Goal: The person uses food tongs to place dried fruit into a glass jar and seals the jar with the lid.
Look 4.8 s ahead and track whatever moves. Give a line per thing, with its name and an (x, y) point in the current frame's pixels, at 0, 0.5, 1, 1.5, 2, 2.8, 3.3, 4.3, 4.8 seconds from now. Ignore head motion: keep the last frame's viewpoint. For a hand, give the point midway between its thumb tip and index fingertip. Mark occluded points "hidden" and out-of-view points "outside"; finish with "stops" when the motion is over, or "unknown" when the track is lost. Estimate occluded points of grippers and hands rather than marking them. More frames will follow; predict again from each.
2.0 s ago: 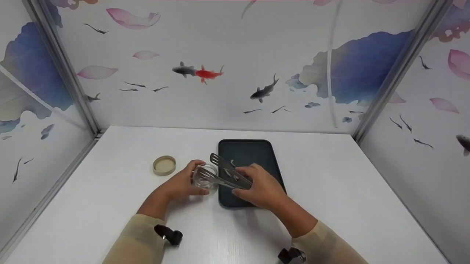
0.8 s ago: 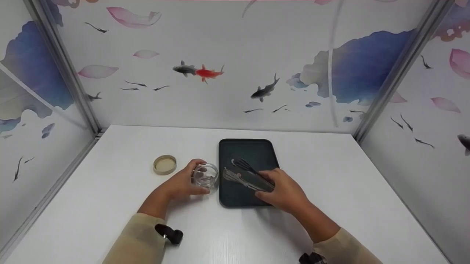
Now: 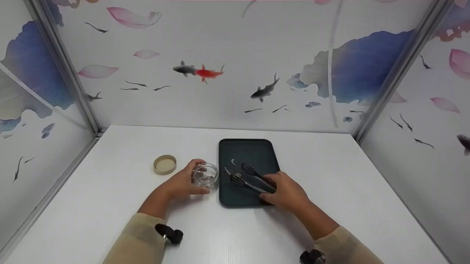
metal food tongs: (256, 183) (257, 182) (257, 182) (257, 176) (251, 175) (231, 172) (227, 174) (232, 166) (245, 158)
dried fruit piece: (238, 175) (239, 175) (240, 174) (239, 167) (232, 166) (210, 165) (207, 166) hidden hidden
right hand: (265, 186) (265, 187) (265, 186) (265, 180) (258, 179) (238, 176) (235, 178) (239, 170) (252, 163)

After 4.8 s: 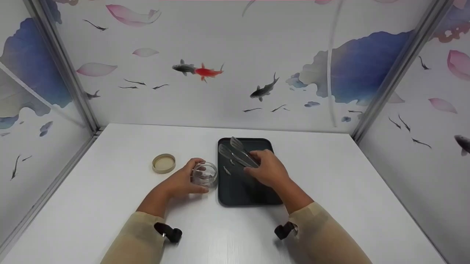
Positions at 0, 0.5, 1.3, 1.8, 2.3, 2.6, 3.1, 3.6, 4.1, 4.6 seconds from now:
metal food tongs: (245, 158) (246, 161) (249, 165) (249, 165) (251, 163) (252, 162) (247, 165) (240, 172) (230, 171) (226, 171)
dried fruit piece: (231, 161) (231, 161) (234, 157) (235, 156) (237, 154) (237, 151) (230, 153) (220, 161) (210, 160) (206, 161)
right hand: (251, 162) (254, 165) (255, 170) (255, 170) (257, 168) (259, 168) (253, 171) (247, 178) (237, 176) (233, 175)

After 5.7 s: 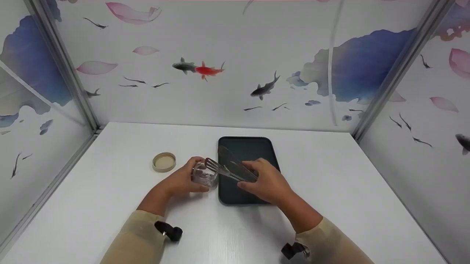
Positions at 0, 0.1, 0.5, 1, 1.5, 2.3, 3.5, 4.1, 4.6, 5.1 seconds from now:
metal food tongs: (235, 169) (237, 169) (244, 167) (248, 174) (246, 175) (248, 171) (233, 173) (228, 173) stops
dried fruit piece: (228, 169) (228, 169) (228, 169) (228, 169) (228, 169) (227, 162) (213, 163) (208, 163) hidden hidden
right hand: (243, 174) (246, 174) (253, 172) (254, 178) (252, 180) (255, 176) (241, 179) (235, 178) stops

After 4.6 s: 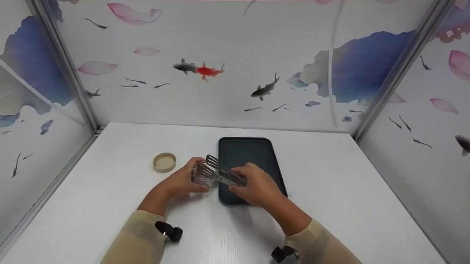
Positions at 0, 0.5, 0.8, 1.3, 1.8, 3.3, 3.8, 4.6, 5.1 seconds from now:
metal food tongs: (225, 175) (227, 173) (231, 171) (244, 167) (262, 163) (308, 162) (313, 164) (312, 166) (303, 169)
right hand: (234, 179) (234, 178) (239, 176) (251, 172) (268, 166) (311, 164) (317, 166) (318, 166) (316, 161)

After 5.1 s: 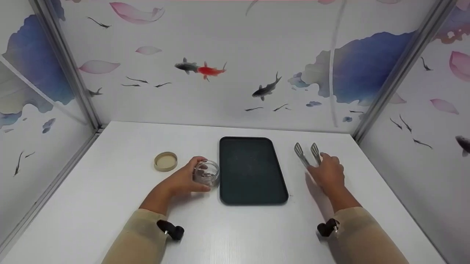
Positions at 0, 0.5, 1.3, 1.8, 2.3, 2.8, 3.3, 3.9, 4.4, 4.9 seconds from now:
left hand: (213, 174) (213, 174) (212, 172) (208, 169) (206, 167) (206, 168) (198, 164) (179, 152) (170, 152) (170, 156)
right hand: (317, 161) (297, 156) (255, 157) (233, 162) (218, 168) (213, 172) stops

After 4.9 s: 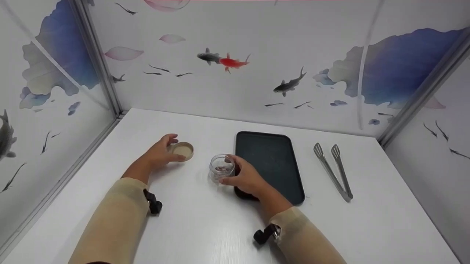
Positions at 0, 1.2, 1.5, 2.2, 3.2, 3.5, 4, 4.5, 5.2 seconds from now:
small glass jar: (222, 168) (222, 168) (222, 168) (226, 160) (228, 158) (226, 158) (226, 159) (223, 161) (226, 165)
beige jar lid: (183, 152) (180, 150) (186, 151) (193, 153) (195, 152) (197, 153) (202, 149) (208, 152) (215, 159)
left hand: (186, 147) (187, 150) (193, 151) (201, 153) (205, 150) (202, 151) (210, 150) (216, 152) (225, 158)
right hand: (226, 168) (225, 169) (225, 168) (229, 159) (230, 156) (229, 158) (226, 158) (223, 161) (221, 163)

